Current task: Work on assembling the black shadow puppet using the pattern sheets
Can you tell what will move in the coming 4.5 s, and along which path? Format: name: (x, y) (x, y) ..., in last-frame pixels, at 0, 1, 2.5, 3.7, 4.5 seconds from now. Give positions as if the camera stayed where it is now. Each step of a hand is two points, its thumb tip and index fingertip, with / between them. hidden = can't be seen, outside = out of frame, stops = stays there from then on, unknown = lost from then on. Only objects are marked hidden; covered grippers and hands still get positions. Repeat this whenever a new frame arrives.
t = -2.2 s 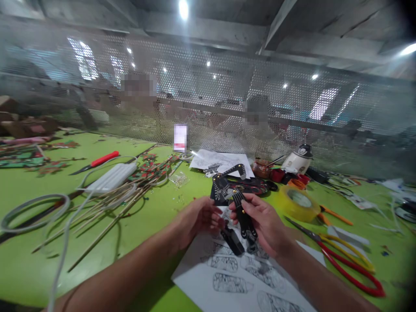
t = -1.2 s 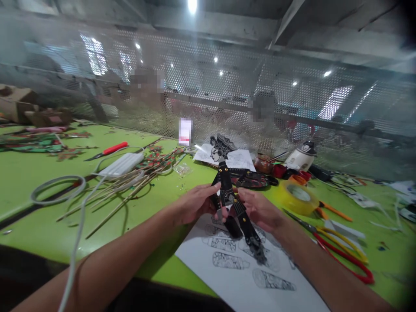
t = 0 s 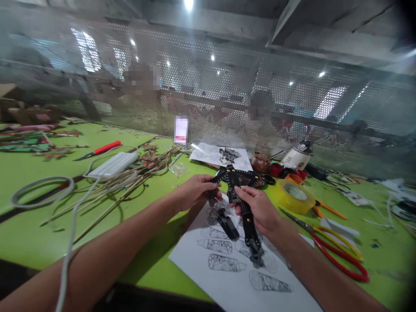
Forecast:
black shadow puppet: (234, 191) (196, 159) (226, 192) (205, 175) (205, 173)
small black puppet piece: (228, 227) (229, 227) (239, 189) hidden hidden
left hand: (222, 185)/(220, 187) (188, 157)/(183, 157) (224, 190)/(227, 185) (207, 176)/(204, 175) (206, 174)/(205, 175)
right hand: (233, 188)/(234, 196) (226, 221)/(227, 215) (243, 185)/(245, 180) (230, 199)/(228, 202) (221, 214)/(212, 205)

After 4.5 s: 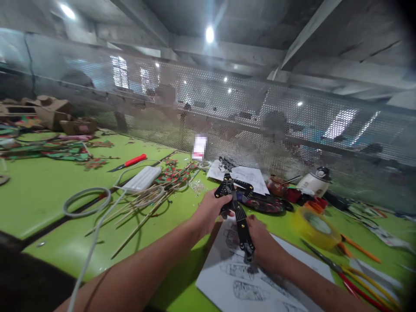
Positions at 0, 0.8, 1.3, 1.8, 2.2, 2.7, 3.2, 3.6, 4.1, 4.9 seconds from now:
black shadow puppet: (231, 195) (190, 168) (191, 166) (189, 167) (188, 166) (175, 163) (175, 163) (180, 164) (182, 166) (184, 167)
pattern sheet with limb drawings: (259, 273) (264, 276) (267, 272) (289, 237) (318, 176) (269, 164) (244, 171) (244, 172) (244, 169) (236, 171)
left hand: (232, 197)/(231, 197) (190, 167)/(189, 165) (189, 166)/(187, 164) (187, 165)/(185, 162) (187, 163)/(186, 162) (175, 161)/(174, 159) (175, 160)/(172, 160) (181, 161)/(178, 161) (182, 163)/(179, 162) (185, 164)/(182, 162)
right hand: (243, 239)/(233, 228) (270, 241)/(269, 230) (280, 242)/(281, 238) (316, 216)/(318, 214) (345, 175)/(347, 176) (282, 155)/(284, 156) (249, 155)/(249, 156) (235, 180)/(231, 170) (242, 181)/(238, 180) (239, 187)/(237, 177)

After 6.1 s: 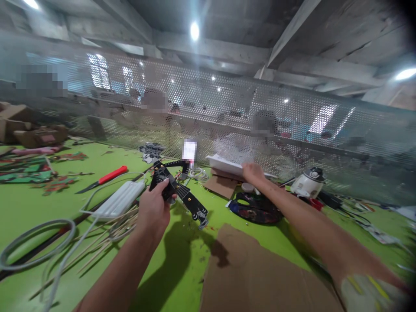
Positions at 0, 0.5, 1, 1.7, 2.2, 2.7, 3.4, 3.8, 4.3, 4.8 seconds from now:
black shadow puppet: (169, 185) (171, 185) (170, 184) (170, 183) (170, 184) (170, 184) (183, 189) (200, 202) (221, 220) (228, 239)
pattern sheet with limb drawings: (232, 166) (231, 171) (230, 179) (239, 152) (238, 146) (238, 145) (234, 172) (232, 180) (234, 184) (234, 184)
white pattern sheets: (231, 170) (229, 174) (228, 184) hidden hidden hidden (238, 178) (249, 200) stops
small cardboard piece: (222, 183) (222, 183) (222, 183) (228, 162) (229, 161) (230, 160) hidden hidden hidden hidden
left hand: (169, 181)/(167, 178) (170, 181)/(168, 178) (170, 181)/(167, 179) (168, 180)/(166, 178) (168, 181)/(166, 178) (169, 181)/(167, 178) (181, 185)/(178, 183) (202, 199)/(200, 198) (220, 216)/(219, 213) (227, 223)/(225, 228)
right hand: (241, 174)/(242, 169) (231, 180)/(227, 170) (224, 194)/(223, 182) (241, 164)/(243, 162) (243, 161)/(244, 160) (243, 159)/(245, 158) (228, 184)/(229, 179) (226, 194)/(226, 187) (246, 212)/(238, 223) (242, 261)/(234, 250)

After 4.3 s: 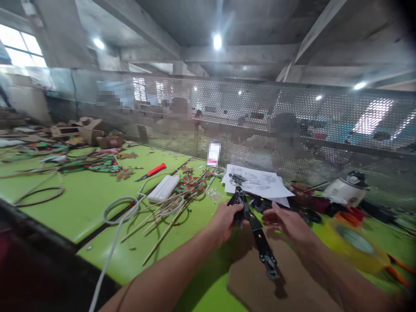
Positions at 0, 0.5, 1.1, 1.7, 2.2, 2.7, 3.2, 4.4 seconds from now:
black shadow puppet: (246, 211) (252, 228) (257, 237) (252, 250) (249, 249) stops
red-green puppets on bamboo sticks: (182, 193) (182, 193) (182, 193) (182, 193) (193, 189) (193, 190) (193, 191) (192, 186)
left hand: (246, 206)/(244, 204) (251, 213)/(250, 217) (252, 221)/(251, 222) (212, 199)/(207, 201) (187, 191)/(187, 189) unknown
right hand: (270, 206)/(262, 216) (266, 246)/(258, 238) (268, 255)/(256, 246) (267, 266)/(257, 253) stops

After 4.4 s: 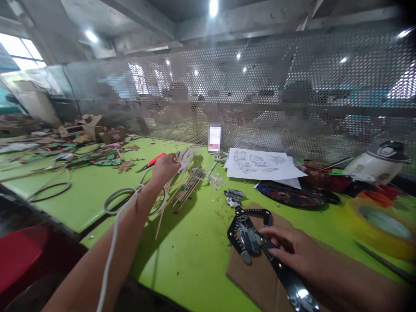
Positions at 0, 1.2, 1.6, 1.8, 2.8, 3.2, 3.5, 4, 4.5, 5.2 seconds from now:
small coiled white cable: (156, 203) (156, 203) (156, 203) (156, 203) (148, 225) (156, 240) (210, 189) (215, 161) (218, 159) (218, 159)
left hand: (177, 164)/(176, 165) (181, 157)/(179, 158) (187, 164)/(189, 159) (187, 160)/(189, 149) (183, 161)/(186, 159) (178, 162)/(179, 161) (176, 162)/(178, 161) (174, 163)/(177, 162) (175, 161)/(179, 157) (187, 180)/(196, 173)
right hand: (270, 251)/(257, 237) (268, 252)/(255, 235) (267, 251)/(256, 235) (266, 249)/(257, 235) (184, 213)/(167, 208) (181, 238)/(180, 242) (221, 198)/(221, 202) (218, 167)/(215, 167) (202, 186)/(199, 189) (232, 180)/(231, 177)

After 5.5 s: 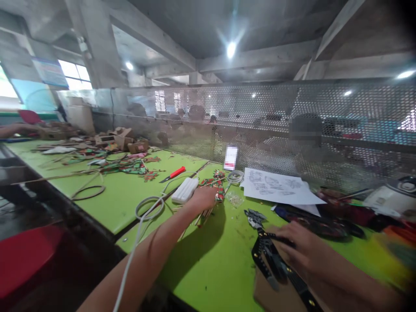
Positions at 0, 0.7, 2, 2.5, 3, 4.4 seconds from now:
black shadow puppet: (273, 257) (273, 257) (278, 250) (280, 252) (283, 253) (271, 236)
left hand: (215, 201)/(217, 196) (214, 199)/(216, 194) (260, 223)/(260, 210) (264, 225)/(262, 217) (269, 235)/(269, 222) (270, 217)/(268, 215)
right hand: (281, 245)/(272, 241) (310, 258)/(297, 257) (301, 297)/(302, 284) (287, 260)/(277, 239) (289, 255)/(284, 246) (303, 227)/(308, 232)

